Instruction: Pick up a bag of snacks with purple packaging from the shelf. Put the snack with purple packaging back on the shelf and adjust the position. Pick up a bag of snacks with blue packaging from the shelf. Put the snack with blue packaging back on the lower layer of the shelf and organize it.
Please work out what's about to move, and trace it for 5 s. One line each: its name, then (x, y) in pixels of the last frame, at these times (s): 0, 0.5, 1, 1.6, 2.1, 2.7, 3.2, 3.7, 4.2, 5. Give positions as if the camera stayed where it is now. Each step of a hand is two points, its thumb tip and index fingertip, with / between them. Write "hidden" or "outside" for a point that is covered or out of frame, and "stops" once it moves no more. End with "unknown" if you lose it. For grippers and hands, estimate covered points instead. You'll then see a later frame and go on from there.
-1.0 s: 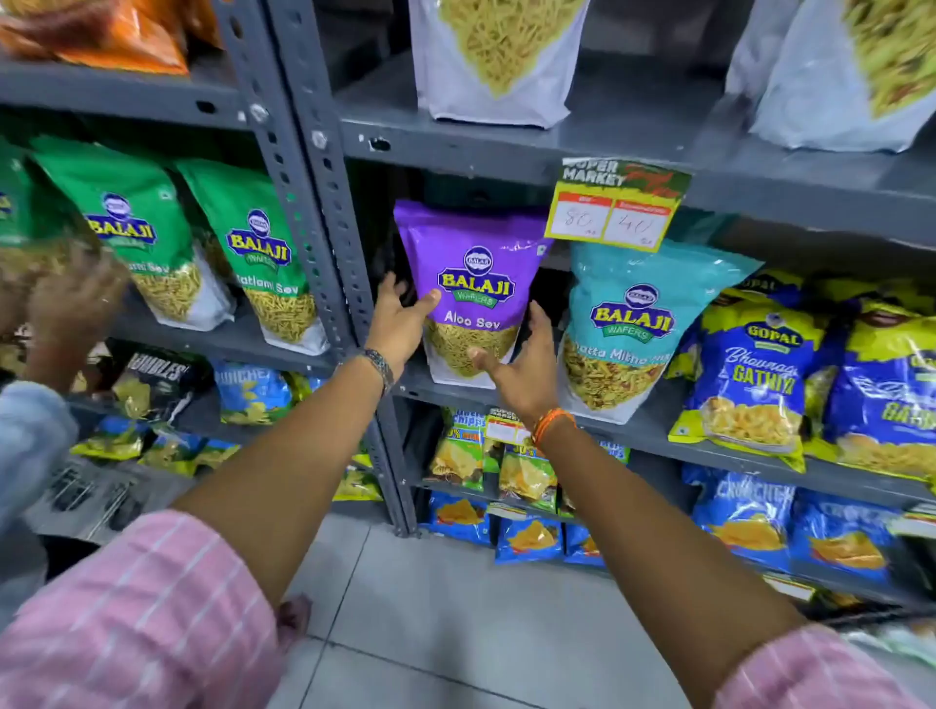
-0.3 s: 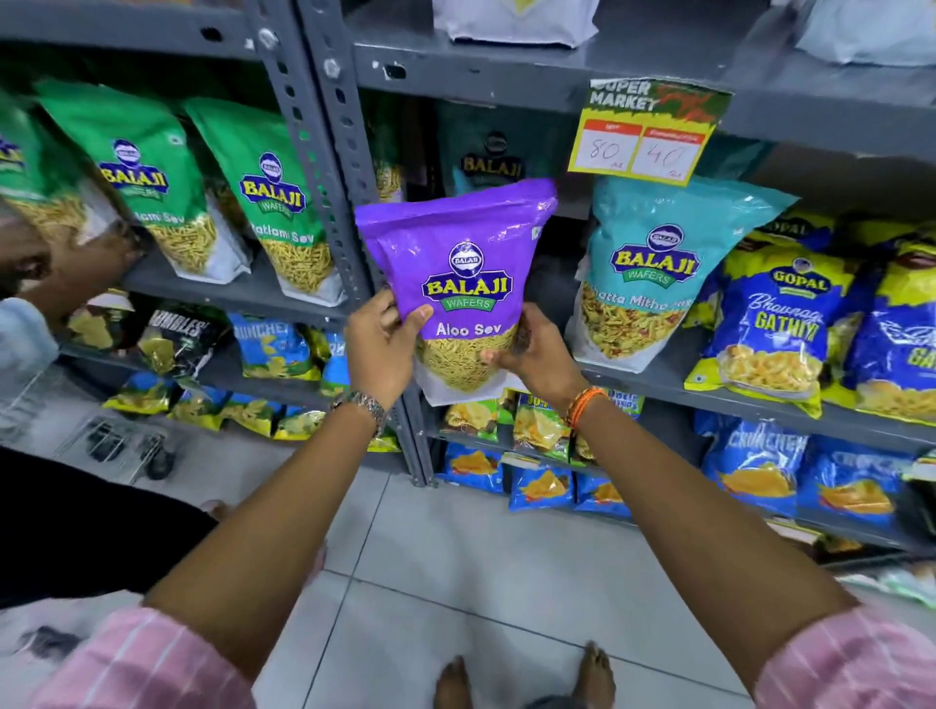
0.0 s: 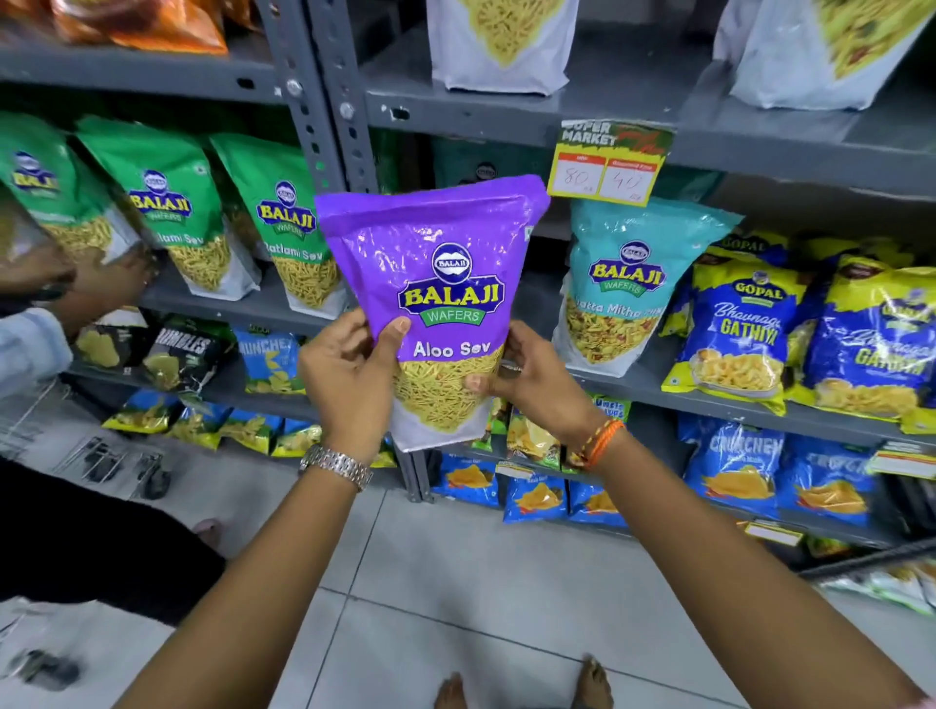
purple Balaji Aloo Sev bag: (440, 311) outside outside outside outside stops
teal Balaji Khatta Mitha Mix bag: (822, 51) (822, 51) (822, 51) (822, 51) (822, 51) outside outside (503, 259) (474, 268) (473, 232)
left hand: (405, 324)/(395, 311) outside outside outside (862, 28)/outside (913, 31)/outside (832, 166)/(757, 50) (495, 348)/(442, 291) (460, 333)/(431, 292) (462, 307)/(426, 252)
right hand: (466, 382)/(479, 334) (649, 145)/(682, 77) outside outside outside outside outside (510, 323)/(540, 275) (477, 312)/(503, 281) (509, 270)/(534, 246)

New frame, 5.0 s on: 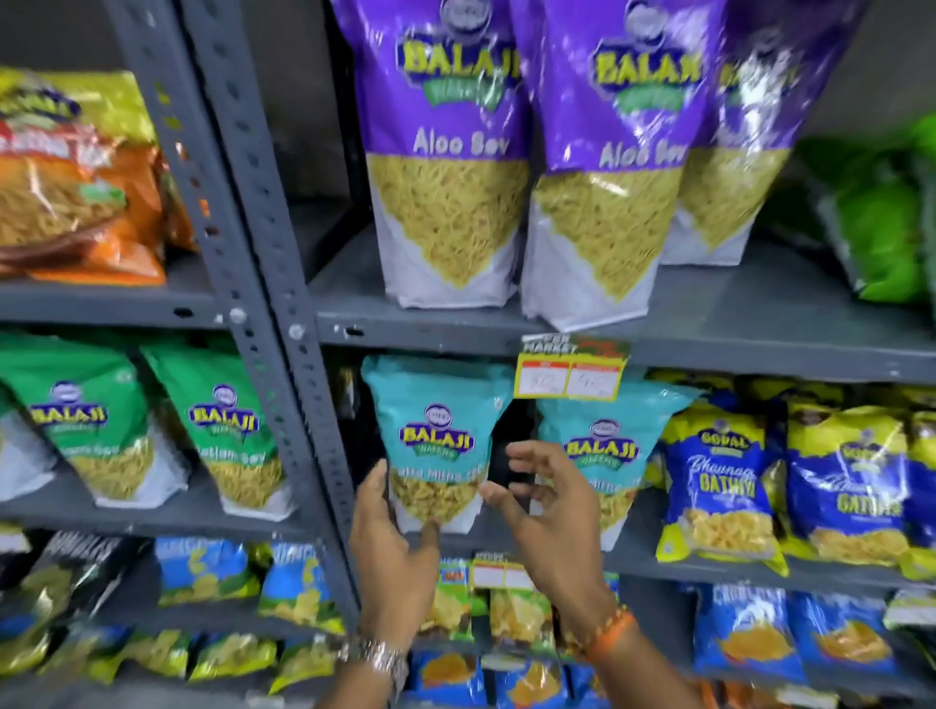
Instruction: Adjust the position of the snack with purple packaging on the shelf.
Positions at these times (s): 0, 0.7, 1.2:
purple Balaji Aloo Sev bag: (614, 146) (597, 157) (740, 149)
left hand: (432, 515)/(386, 456) (594, 293)/(535, 244) (710, 286)/(687, 223)
right hand: (484, 484)/(508, 453) (637, 257)/(643, 215) (771, 248)/(782, 214)

